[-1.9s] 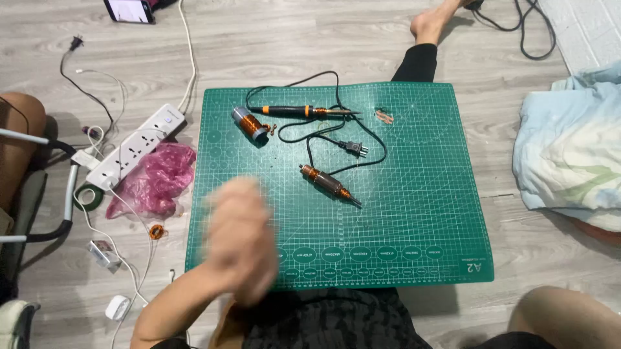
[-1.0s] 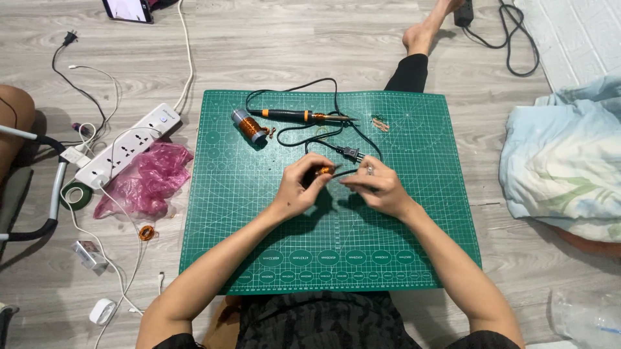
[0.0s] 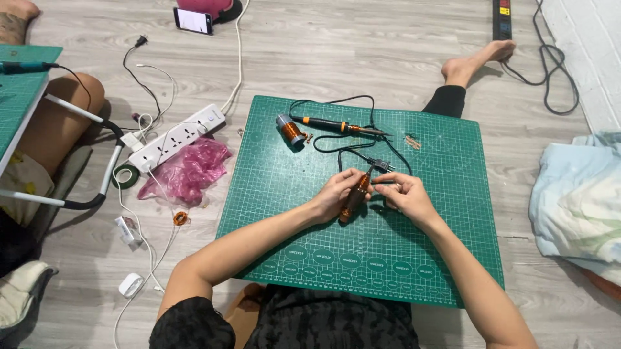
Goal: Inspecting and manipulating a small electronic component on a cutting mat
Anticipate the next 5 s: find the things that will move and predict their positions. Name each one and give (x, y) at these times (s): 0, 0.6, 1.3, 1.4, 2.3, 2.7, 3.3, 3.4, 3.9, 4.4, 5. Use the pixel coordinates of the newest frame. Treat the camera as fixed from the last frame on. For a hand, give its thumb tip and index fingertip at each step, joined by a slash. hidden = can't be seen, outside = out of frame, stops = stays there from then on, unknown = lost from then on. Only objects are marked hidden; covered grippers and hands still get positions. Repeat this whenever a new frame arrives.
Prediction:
copper-wound motor armature: (354, 198) (354, 205) (360, 203) (360, 202) (361, 194) (361, 194) (358, 192) (358, 191) (357, 191) (366, 192) (368, 192)
left hand: (361, 176)/(367, 177) (366, 186)/(369, 181) (365, 180)/(367, 182) (375, 196)/(369, 184) (375, 203)/(369, 181) (373, 202)/(368, 181) (367, 198)/(365, 180) (366, 198)/(364, 179) (371, 199)/(367, 177) (375, 203)/(372, 182) (381, 208)/(377, 184)
right hand: (377, 187)/(373, 179) (376, 190)/(372, 178) (376, 192)/(370, 179) (377, 192)/(370, 180) (380, 192)/(379, 191) (383, 188)/(380, 188) (384, 188)/(380, 188) (381, 191)/(377, 190) (380, 192)/(372, 188) (382, 190)/(375, 178) (383, 186)/(377, 172)

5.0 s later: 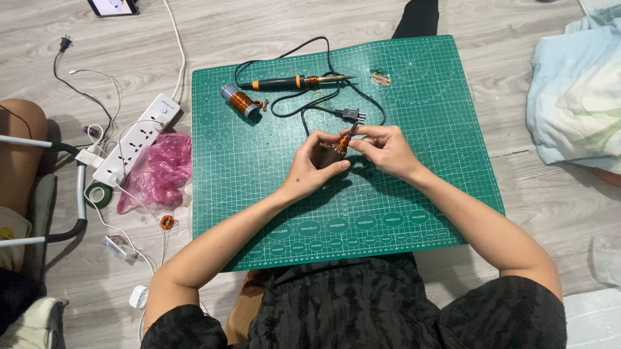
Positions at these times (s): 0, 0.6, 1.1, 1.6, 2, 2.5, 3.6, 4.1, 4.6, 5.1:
left hand: (351, 165)/(342, 139) (333, 149)/(339, 136) (341, 154)/(337, 135) (332, 146)/(341, 135) (331, 145)/(341, 130) (330, 143)/(339, 127) (336, 149)/(343, 135) (346, 161)/(337, 140) (337, 154)/(334, 137) (344, 165)/(332, 142)

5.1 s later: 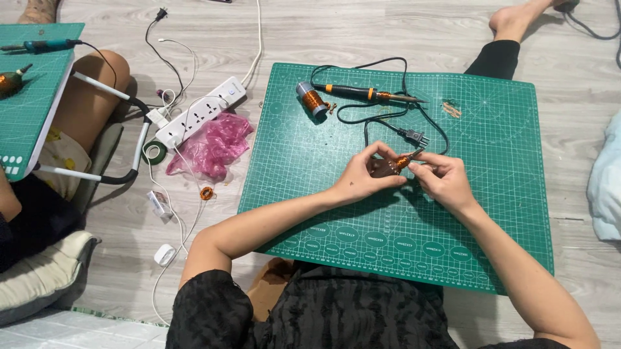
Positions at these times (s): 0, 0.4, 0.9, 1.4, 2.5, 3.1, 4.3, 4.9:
left hand: (404, 183)/(397, 158) (400, 165)/(403, 152) (410, 182)/(405, 158) (396, 160)/(404, 155) (406, 182)/(403, 158) (397, 168)/(403, 160) (404, 180)/(403, 156) (405, 179)/(405, 157)

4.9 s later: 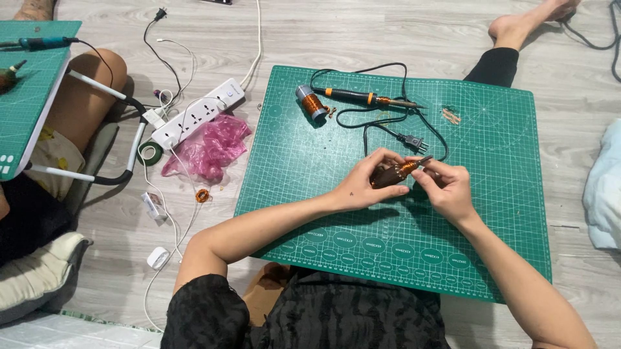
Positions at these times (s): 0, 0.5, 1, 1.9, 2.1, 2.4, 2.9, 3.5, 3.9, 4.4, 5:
left hand: (404, 186)/(404, 164) (394, 166)/(405, 160) (404, 181)/(402, 161) (398, 172)/(401, 160) (397, 169)/(402, 162) (403, 176)/(403, 155) (392, 162)/(404, 155) (402, 177)/(402, 153) (396, 175)/(404, 158) (403, 181)/(407, 157) (404, 185)/(403, 157)

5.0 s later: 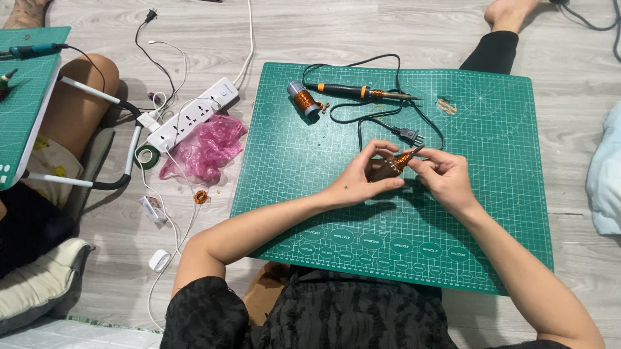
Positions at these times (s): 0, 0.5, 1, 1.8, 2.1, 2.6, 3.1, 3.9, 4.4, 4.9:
left hand: (399, 179)/(398, 150) (387, 164)/(398, 156) (402, 185)/(398, 164) (397, 172)/(402, 161) (399, 180)/(395, 158) (391, 163)/(399, 154) (396, 167)/(400, 150) (401, 175)/(398, 154) (392, 163)/(397, 151) (399, 175)/(396, 152)

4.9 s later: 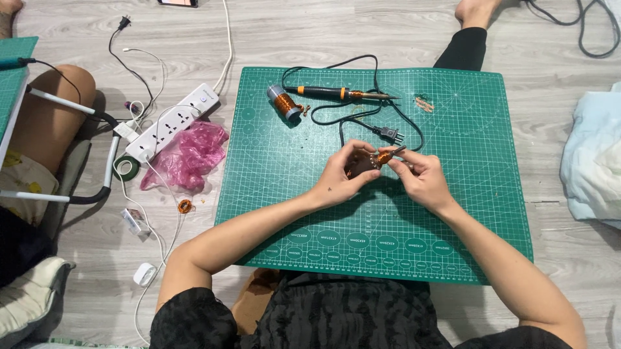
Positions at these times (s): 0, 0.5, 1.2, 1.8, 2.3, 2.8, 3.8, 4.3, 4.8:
left hand: (381, 174)/(377, 151) (370, 161)/(375, 152) (377, 167)/(375, 149) (379, 172)/(380, 154) (381, 179)/(384, 154) (379, 183)/(383, 150) (384, 182)/(376, 150) (368, 159)/(375, 153) (382, 185)/(376, 155)

